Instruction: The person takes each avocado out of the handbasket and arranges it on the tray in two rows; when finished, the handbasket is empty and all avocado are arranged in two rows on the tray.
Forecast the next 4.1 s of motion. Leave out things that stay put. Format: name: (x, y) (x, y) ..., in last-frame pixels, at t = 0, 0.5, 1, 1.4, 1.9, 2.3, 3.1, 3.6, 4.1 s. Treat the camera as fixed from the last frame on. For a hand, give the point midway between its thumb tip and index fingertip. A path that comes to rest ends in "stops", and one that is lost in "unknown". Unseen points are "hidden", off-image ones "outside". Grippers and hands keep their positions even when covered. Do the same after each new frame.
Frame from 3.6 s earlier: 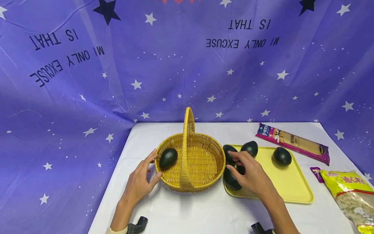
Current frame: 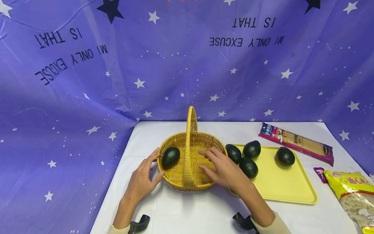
right hand: (198, 161) (194, 161) (190, 161) (190, 162) (184, 160) (179, 161) (172, 160) (167, 159) (165, 160)

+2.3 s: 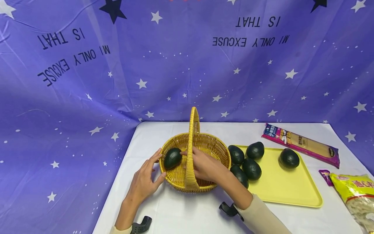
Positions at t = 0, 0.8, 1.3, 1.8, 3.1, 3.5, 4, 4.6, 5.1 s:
dark green avocado: (172, 159) (172, 159) (172, 159) (172, 159) (176, 161) (179, 162) (182, 163) (186, 163) (191, 162)
right hand: (181, 162) (174, 161) (170, 160) (167, 161) (170, 165) (173, 166) (176, 168) (180, 168) (186, 165)

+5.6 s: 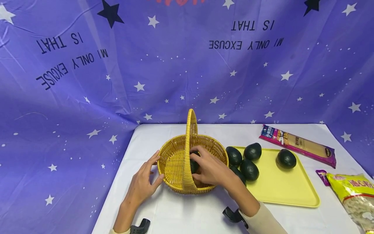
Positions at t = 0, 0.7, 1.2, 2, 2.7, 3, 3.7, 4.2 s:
dark green avocado: (193, 163) (197, 163) (201, 163) (208, 162) (213, 163) (215, 164) (219, 164) (222, 164)
right hand: (190, 168) (191, 168) (196, 167) (204, 166) (208, 167) (210, 167) (215, 168) (218, 169)

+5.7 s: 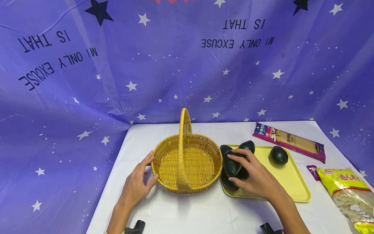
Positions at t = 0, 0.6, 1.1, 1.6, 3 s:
dark green avocado: (232, 164) (238, 167) (244, 169) (252, 171) (268, 176)
right hand: (229, 169) (234, 172) (243, 173) (249, 174) (264, 179)

